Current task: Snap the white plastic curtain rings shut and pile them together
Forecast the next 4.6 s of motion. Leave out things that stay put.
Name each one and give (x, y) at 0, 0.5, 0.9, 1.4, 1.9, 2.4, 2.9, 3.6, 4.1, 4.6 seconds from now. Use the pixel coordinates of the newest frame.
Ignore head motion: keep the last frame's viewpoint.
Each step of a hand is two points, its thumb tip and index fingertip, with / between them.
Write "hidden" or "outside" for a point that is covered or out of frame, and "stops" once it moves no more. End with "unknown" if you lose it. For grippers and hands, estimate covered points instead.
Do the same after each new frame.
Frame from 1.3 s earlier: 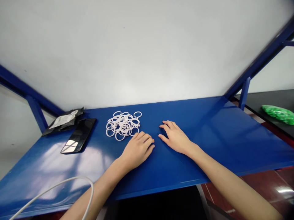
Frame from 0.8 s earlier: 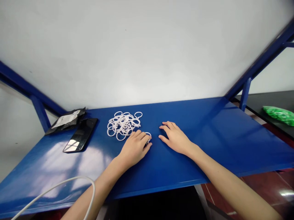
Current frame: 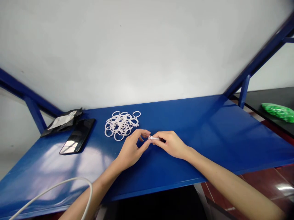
white plastic curtain ring: (154, 139) (152, 138) (151, 140) (150, 143) (169, 123) (172, 119) stops
white plastic curtain ring: hidden hidden hidden hidden (129, 124) (147, 132) (151, 141) (151, 141) (173, 122) (173, 122)
white plastic curtain ring: hidden hidden hidden hidden hidden hidden hidden hidden (137, 126) (151, 138)
left hand: (149, 139)/(149, 135) (148, 138)/(148, 137) (149, 139)/(150, 138) (148, 142)/(150, 148) (133, 127)/(134, 122) (145, 134)/(147, 135) (149, 138)/(150, 136) (149, 140)/(151, 140) (138, 129)/(142, 125) (151, 139)/(148, 134)
right hand: (151, 140)/(151, 142) (153, 137)/(152, 136) (153, 139)/(151, 140) (152, 145)/(153, 148) (168, 124)/(170, 124) (156, 134)/(154, 127) (153, 138)/(152, 141) (152, 139)/(151, 141) (169, 121)/(171, 121) (153, 138)/(151, 139)

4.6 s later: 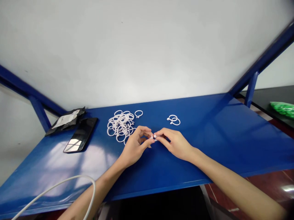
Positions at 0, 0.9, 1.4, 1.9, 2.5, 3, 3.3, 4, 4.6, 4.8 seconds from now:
white plastic curtain ring: (153, 137) (154, 142) (173, 117) (174, 117) (174, 117) (174, 117) (174, 117) (174, 117) hidden hidden
white plastic curtain ring: hidden hidden (137, 132) (146, 160) (149, 152) (152, 140) (152, 140) (153, 143) (175, 119) (175, 119)
left hand: (153, 139)/(151, 133) (152, 141)/(153, 145) (139, 133)/(142, 128) (147, 139)/(152, 138) (147, 137)/(151, 138) (149, 140)/(151, 142) (151, 138)/(151, 141) (147, 141)/(153, 144) (144, 119)/(140, 116) (144, 117)/(143, 119)
right hand: (156, 137)/(154, 139) (155, 143)/(154, 146) (170, 122)/(172, 119) (155, 142)/(152, 140) (148, 163)/(151, 154) (151, 145)/(154, 143) (153, 139)/(154, 140) (155, 143)/(154, 147) (172, 119)/(173, 118) (171, 120)/(172, 116)

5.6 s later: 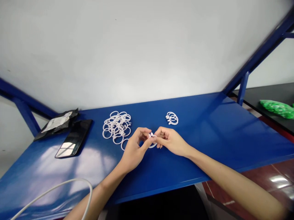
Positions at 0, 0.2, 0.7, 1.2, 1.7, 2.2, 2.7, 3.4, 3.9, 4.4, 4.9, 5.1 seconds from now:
white plastic curtain ring: (153, 141) (152, 138) (153, 142) (154, 143) (171, 117) (169, 118) (169, 118) (169, 118) hidden hidden hidden hidden
white plastic curtain ring: (126, 144) (126, 144) (126, 144) (126, 144) (138, 140) (151, 136) (153, 139) (154, 131) (172, 117) hidden hidden hidden
white plastic curtain ring: hidden hidden hidden hidden hidden hidden hidden hidden (126, 126) (155, 135) (157, 137) (154, 138)
left hand: (152, 137)/(151, 133) (150, 135)/(149, 135) (152, 139)/(151, 141) (151, 140)/(152, 143) (153, 143)/(157, 139) (151, 140)/(152, 143) (150, 138)/(153, 138) (145, 132)/(143, 124) (124, 132)/(134, 125) (154, 147)/(161, 150) (151, 135)/(152, 135) (151, 136)/(152, 133)
right hand: (151, 138)/(155, 140) (153, 136)/(155, 136) (153, 140)/(154, 144) (154, 141)/(153, 144) (169, 121)/(172, 118) (158, 137)/(154, 133) (154, 138)/(153, 139) (155, 133)/(155, 133) (167, 121)/(167, 117) (154, 133)/(153, 132) (156, 133)/(154, 133) (155, 134)/(153, 137)

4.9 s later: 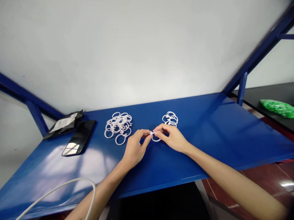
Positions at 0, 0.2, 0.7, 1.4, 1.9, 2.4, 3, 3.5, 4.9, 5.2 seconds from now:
white plastic curtain ring: (156, 136) (153, 137) (152, 139) (169, 120) (164, 123) stops
white plastic curtain ring: hidden hidden hidden hidden (117, 124) (152, 135) (151, 139) (151, 137) hidden hidden
left hand: (150, 135)/(151, 134) (150, 135)/(151, 133) (149, 138)/(152, 141) (124, 124)/(120, 121) (123, 123)/(124, 122) (148, 137)/(150, 131) (147, 138)/(151, 140) (148, 136)/(150, 136) (149, 135)/(151, 133) (150, 135)/(151, 136)
right hand: (155, 132)/(153, 133) (154, 133)/(153, 136) (154, 139)/(153, 144) (166, 119)/(166, 120) (158, 128)/(158, 128) (153, 137)/(152, 136) (153, 139)/(152, 141) (151, 137)/(152, 138) (153, 136)/(152, 138) (153, 136)/(152, 139)

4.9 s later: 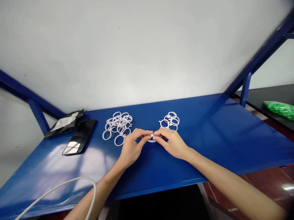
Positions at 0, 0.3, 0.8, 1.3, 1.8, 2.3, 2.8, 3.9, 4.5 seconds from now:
white plastic curtain ring: (152, 137) (153, 138) (153, 139) (153, 135) (162, 126) (162, 125) hidden hidden hidden
white plastic curtain ring: hidden hidden hidden hidden hidden (151, 132) (152, 135) (164, 123) hidden
left hand: (150, 136)/(152, 133) (151, 136)/(152, 137) (151, 138)/(153, 138) (146, 130)/(148, 129) (129, 122)/(129, 121) (148, 134)/(149, 136) (147, 134)/(149, 133) (123, 123)/(122, 120) (148, 134)/(148, 133)
right hand: (153, 137)/(152, 138) (154, 137)/(153, 140) (155, 138)/(153, 141) (152, 138)/(153, 138) (162, 126)/(162, 122) (153, 136)/(150, 135) (154, 133)/(153, 134) (163, 125)/(162, 124) (154, 138)/(151, 132)

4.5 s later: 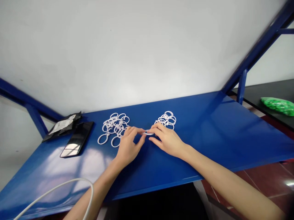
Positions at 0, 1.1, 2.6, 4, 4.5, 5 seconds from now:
white plastic curtain ring: (148, 133) (149, 141) hidden hidden hidden hidden
white plastic curtain ring: hidden hidden (148, 133) (161, 123) hidden hidden
white plastic curtain ring: hidden hidden hidden hidden (149, 134) (148, 142)
left hand: (144, 133)/(145, 133) (145, 139)/(147, 142) (142, 133)/(143, 133) (129, 126)/(129, 127) (144, 136)/(147, 138) (145, 139)/(147, 142)
right hand: (150, 137)/(148, 132) (150, 141)/(149, 144) (150, 134)/(148, 133) (158, 125)/(157, 121) (151, 134)/(146, 131) (149, 140)/(149, 144)

